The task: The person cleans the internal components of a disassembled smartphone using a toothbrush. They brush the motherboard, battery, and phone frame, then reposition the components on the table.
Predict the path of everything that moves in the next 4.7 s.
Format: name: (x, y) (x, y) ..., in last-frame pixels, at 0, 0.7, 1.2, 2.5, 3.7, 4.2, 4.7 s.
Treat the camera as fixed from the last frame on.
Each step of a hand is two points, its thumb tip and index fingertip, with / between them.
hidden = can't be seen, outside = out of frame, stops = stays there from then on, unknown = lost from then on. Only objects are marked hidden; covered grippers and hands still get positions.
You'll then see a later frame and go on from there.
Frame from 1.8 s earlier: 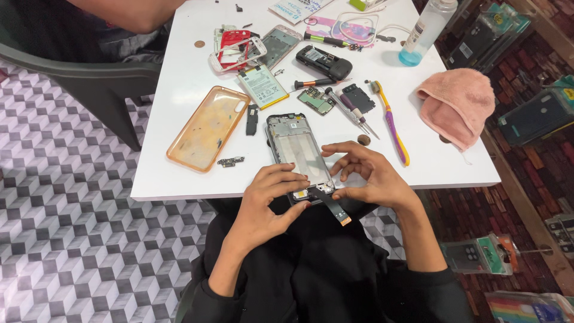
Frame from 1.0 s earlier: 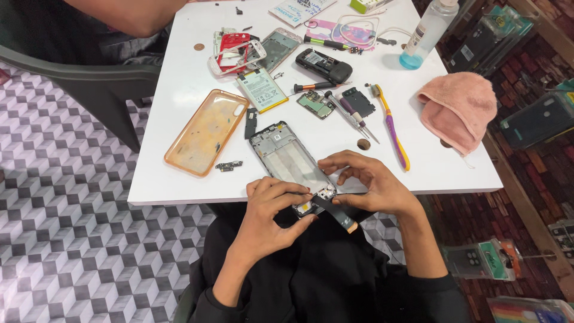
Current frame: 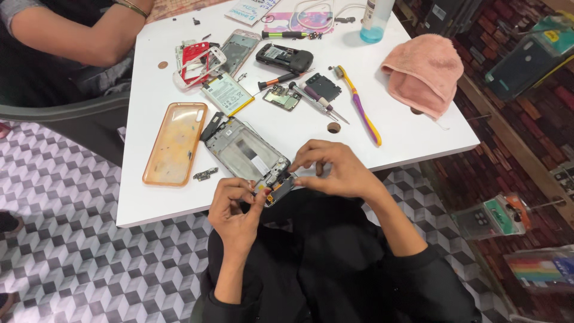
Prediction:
left hand: (266, 191)/(251, 198) (273, 194)/(262, 190) (268, 192)/(256, 181) (269, 205)/(258, 206) (272, 214)/(257, 218) (279, 220)/(259, 229) (266, 210)/(248, 221)
right hand: (298, 184)/(295, 171) (289, 181)/(296, 172) (293, 179)/(295, 165) (293, 194)/(281, 164) (293, 201)/(293, 180) (292, 203)/(288, 177) (292, 187)/(291, 169)

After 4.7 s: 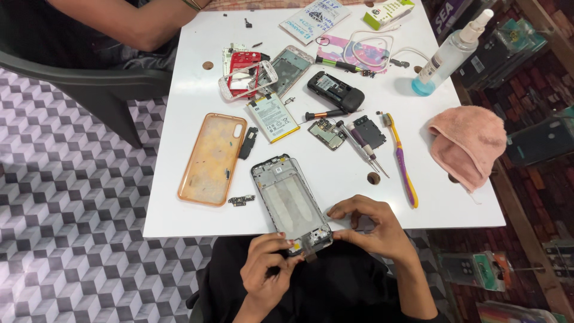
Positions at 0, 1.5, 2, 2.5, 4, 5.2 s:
disassembled smartphone frame with ribbon cable: (291, 204) (294, 206) (292, 204) (289, 203) (295, 204) (300, 187)
left hand: (303, 255)/(284, 264) (307, 260)/(291, 268) (308, 259)/(295, 266) (303, 260)/(297, 266) (313, 256)/(312, 244) (303, 227)/(300, 223)
right hand: (332, 237)/(334, 218) (330, 250)/(332, 228) (331, 249)/(333, 234) (331, 248)/(330, 233) (324, 246)/(323, 230) (317, 221)/(319, 216)

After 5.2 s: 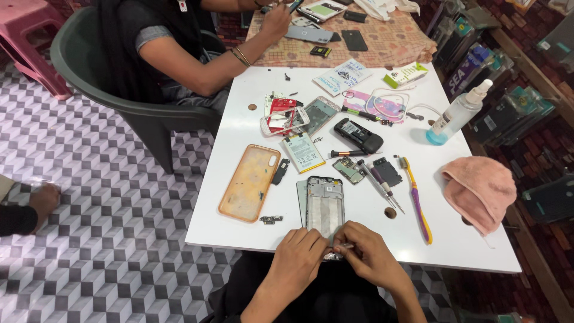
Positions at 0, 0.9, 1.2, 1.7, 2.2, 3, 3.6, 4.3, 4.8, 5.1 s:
left hand: (326, 253)/(323, 248) (328, 247)/(321, 238) (327, 244)/(321, 237) (327, 238)/(321, 230) (375, 176)/(348, 188) (308, 197)/(311, 187) (309, 204)/(310, 184) (312, 207)/(311, 195) (307, 211)/(317, 196) (307, 211)/(316, 195)
right hand: (339, 249)/(341, 244) (337, 243)/(342, 242) (338, 240)/(340, 241) (335, 238)/(336, 231) (337, 239)/(336, 217) (337, 239)/(337, 221) (333, 248)/(334, 241) (338, 244)/(340, 238) (330, 248)/(329, 240) (325, 248)/(327, 240)

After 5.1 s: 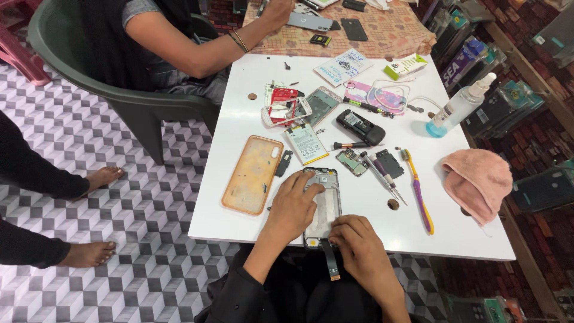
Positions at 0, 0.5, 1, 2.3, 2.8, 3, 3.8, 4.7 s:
yellow and purple toothbrush: (418, 190) (418, 190) (418, 190) (418, 190) (418, 188) (419, 189) (427, 186) (430, 190)
left hand: (311, 204)/(321, 188) (321, 201)/(322, 188) (324, 201)/(323, 189) (328, 207)/(325, 193) (328, 208)/(325, 191) (326, 206)/(326, 194) (326, 225)/(325, 222) (323, 250)/(323, 242)
right hand: (332, 241)/(333, 234) (334, 240)/(336, 234) (333, 240)/(335, 235) (409, 221)/(416, 221) (416, 202)/(422, 194) (420, 206)/(421, 192) (421, 212)/(419, 189) (396, 193)/(396, 181)

